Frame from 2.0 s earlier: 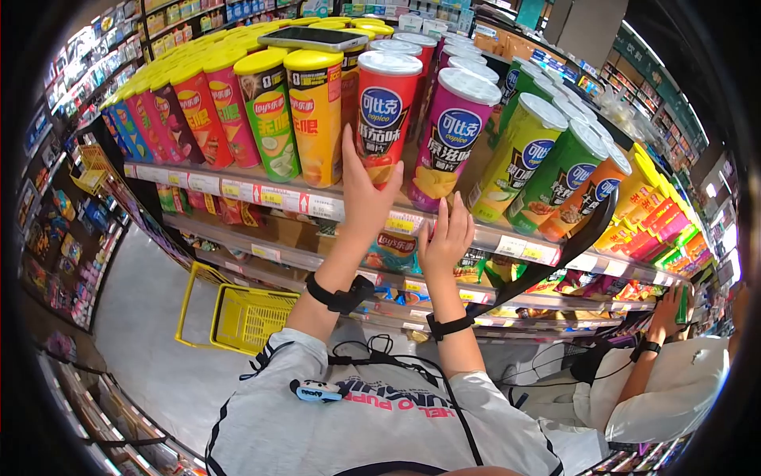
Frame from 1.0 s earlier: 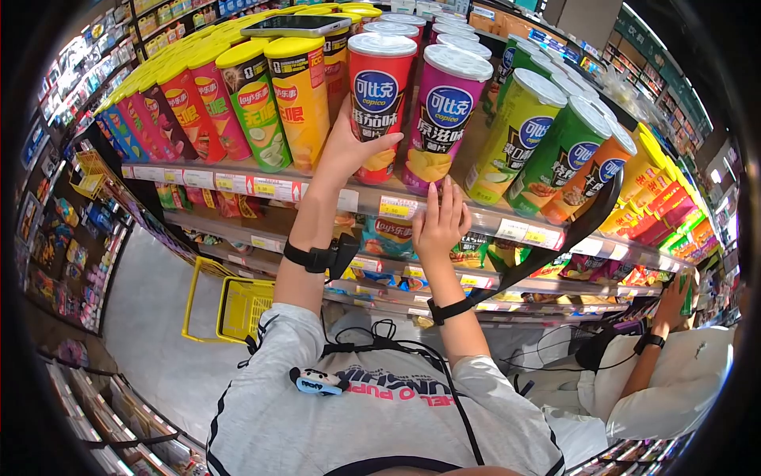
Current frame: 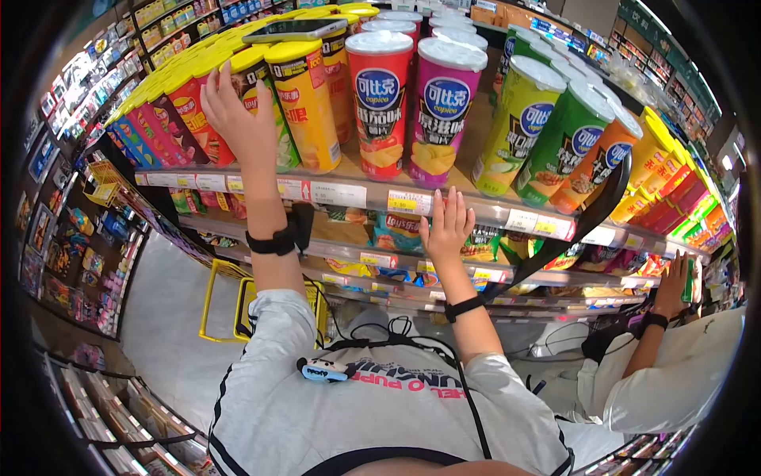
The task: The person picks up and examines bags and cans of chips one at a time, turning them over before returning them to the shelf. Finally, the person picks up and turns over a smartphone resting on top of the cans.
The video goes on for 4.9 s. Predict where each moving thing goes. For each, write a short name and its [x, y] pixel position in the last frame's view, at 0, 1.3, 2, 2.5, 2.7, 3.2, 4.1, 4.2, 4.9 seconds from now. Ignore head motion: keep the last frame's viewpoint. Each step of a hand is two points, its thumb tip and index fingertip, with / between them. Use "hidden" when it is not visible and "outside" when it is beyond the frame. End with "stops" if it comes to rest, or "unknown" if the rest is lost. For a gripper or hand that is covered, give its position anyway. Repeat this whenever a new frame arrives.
green Lay's chip can: [274, 113] [244, 208] [256, 112] [256, 102] stops
yellow Lay's chip can: [306, 107] [306, 107] [306, 107] [306, 107] [309, 112] [309, 110] [270, 163] [224, 190] [268, 171]
left hand: [261, 83]/[230, 65] [171, 219]/[188, 181] [269, 95]/[208, 75] [257, 87]/[222, 64] [298, 60]/[278, 35] [319, 53]/[303, 34] [167, 186]/[181, 158] [180, 193]/[209, 155] [236, 168]/[163, 180]

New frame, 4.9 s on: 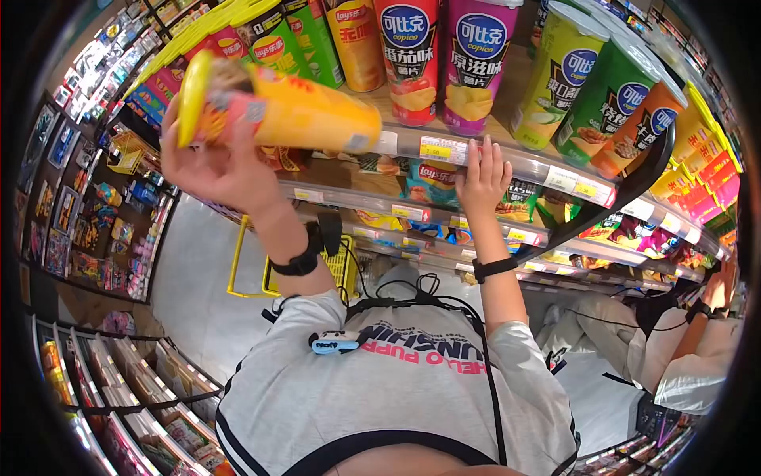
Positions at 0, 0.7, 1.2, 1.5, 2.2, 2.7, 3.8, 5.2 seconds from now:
red Copico chip can: [408, 50] [408, 50] [408, 50] [408, 50] [408, 50] [408, 50] [408, 50] [226, 110]
green Lay's chip can: [274, 45] [274, 45] [274, 45] [274, 45] [276, 57] [280, 57] [287, 54] [287, 54]
yellow Lay's chip can: [283, 109] [328, 50] [334, 51] [327, 45] stops
left hand: [247, 108]/[170, 128] [338, 24]/[292, 5] [333, 18]/outside [308, 22]/outside [303, 74]/[254, 58] [309, 72]/[254, 53] [335, 70]/[296, 40] [203, 97]/[232, 52]

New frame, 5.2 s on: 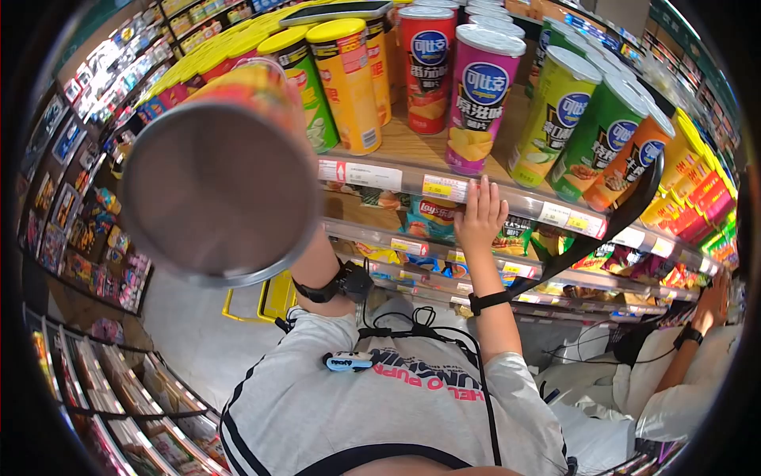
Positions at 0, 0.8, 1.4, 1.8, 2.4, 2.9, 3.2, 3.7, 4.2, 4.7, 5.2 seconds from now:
red Copico chip can: [244, 137] [338, 110] [416, 92] [421, 88] stops
purple Copico chip can: [480, 100] [480, 100] [480, 100] [480, 100] [485, 114] [363, 172] [298, 163] [347, 142] [394, 104] [494, 99] [488, 100]
left hand: [228, 122]/[256, 81] [287, 117]/[233, 100] [433, 88]/[400, 27] [439, 80]/[397, 19] [513, 144]/[490, 89] [252, 168]/[263, 110] [250, 176]/[283, 123] [254, 158]/[286, 115] [417, 151]/[282, 105] [513, 122]/[476, 53] [511, 103]/[474, 35]

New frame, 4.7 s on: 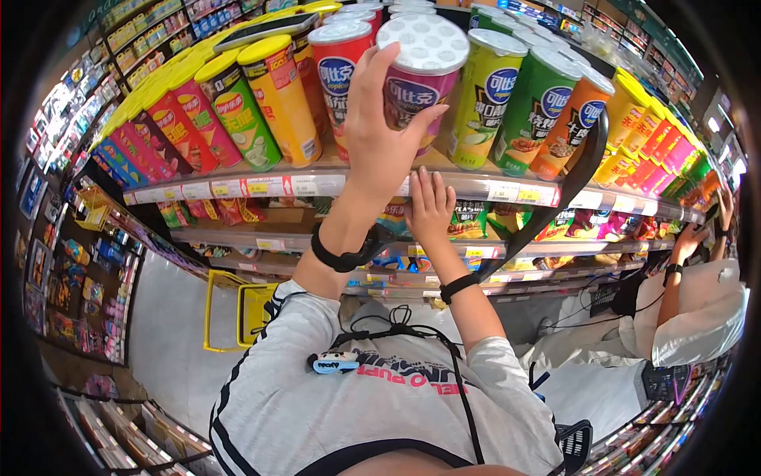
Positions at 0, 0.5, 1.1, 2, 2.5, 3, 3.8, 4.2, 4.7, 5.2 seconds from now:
lime green Copico chip can: [486, 100] [486, 100] [486, 100] [486, 100] [486, 100] [486, 100] [486, 100] [486, 100] [484, 99] [564, 158]
left hand: [438, 107]/[389, 49] [436, 90]/[390, 32] [417, 109]/[381, 62] [434, 137]/[382, 82] [423, 153]/[386, 108] [422, 153]/[387, 108] [422, 156]/[390, 116] [424, 153]/[396, 114] [425, 159]/[401, 123] [476, 257]/[476, 193]
right hand: [413, 200]/[413, 174] [412, 202]/[414, 176] [414, 201]/[414, 176] [447, 93]/[431, 90] [446, 87]/[421, 87] [442, 85]/[424, 88] [445, 100]/[429, 95] [449, 118]/[509, 96] [452, 129]/[515, 108] [591, 197]/[573, 153]

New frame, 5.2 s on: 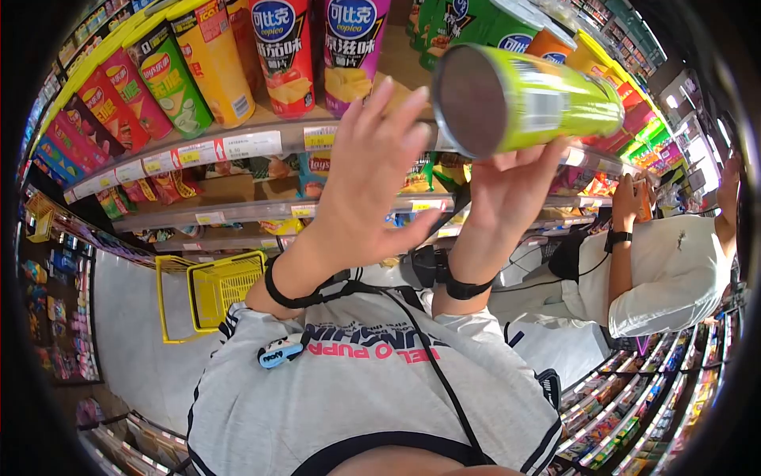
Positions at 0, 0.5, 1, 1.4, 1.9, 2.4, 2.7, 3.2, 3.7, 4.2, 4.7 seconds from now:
lime green Copico chip can: [529, 101] [532, 111] [494, 51] [439, 40] [429, 43] [426, 48] stops
dark green Copico chip can: [493, 26] [493, 26] [493, 26] [493, 26] [493, 26] [493, 26] [493, 26] [493, 26] [491, 52] [550, 101] [565, 120]
left hand: [434, 207]/[436, 129] [455, 227]/[497, 188] [351, 106]/[320, 74] [366, 108]/[371, 73] [368, 108]/[372, 73] [368, 106]/[380, 73] stops
right hand: [562, 142]/[538, 97] [565, 157]/[528, 99] [443, 87]/[485, 56] [403, 79]/[454, 47] [399, 82]/[450, 51] [393, 82]/[448, 52] [394, 83]/[449, 53] [431, 86]/[479, 71] [462, 78]/[516, 78] [558, 139]/[573, 119] [585, 155]/[561, 100]

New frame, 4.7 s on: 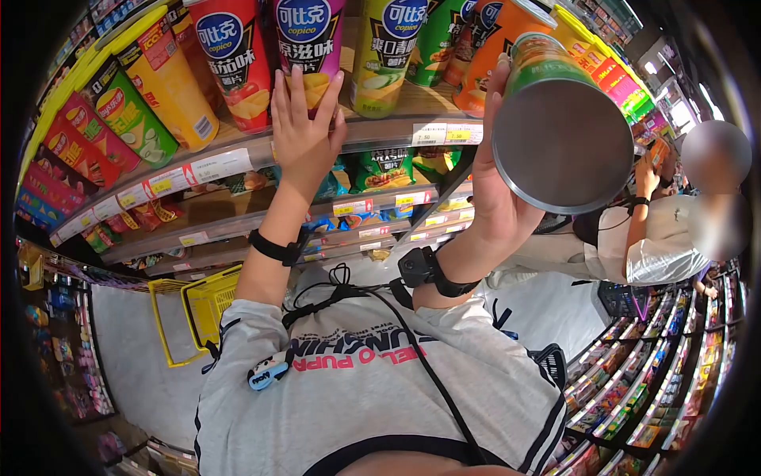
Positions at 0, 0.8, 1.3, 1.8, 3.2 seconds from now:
dark green Copico chip can: [556, 119] [519, 116] [497, 37] [471, 37] hidden
left hand: [336, 108]/[343, 75] [336, 108]/[344, 75] [334, 109]/[343, 74] [334, 110]/[343, 76] [187, 165]/[183, 157]
right hand: [576, 147]/[546, 88] [560, 142]/[534, 93] [453, 72]/[513, 60] [435, 70]/[499, 54] [128, 19]/outside

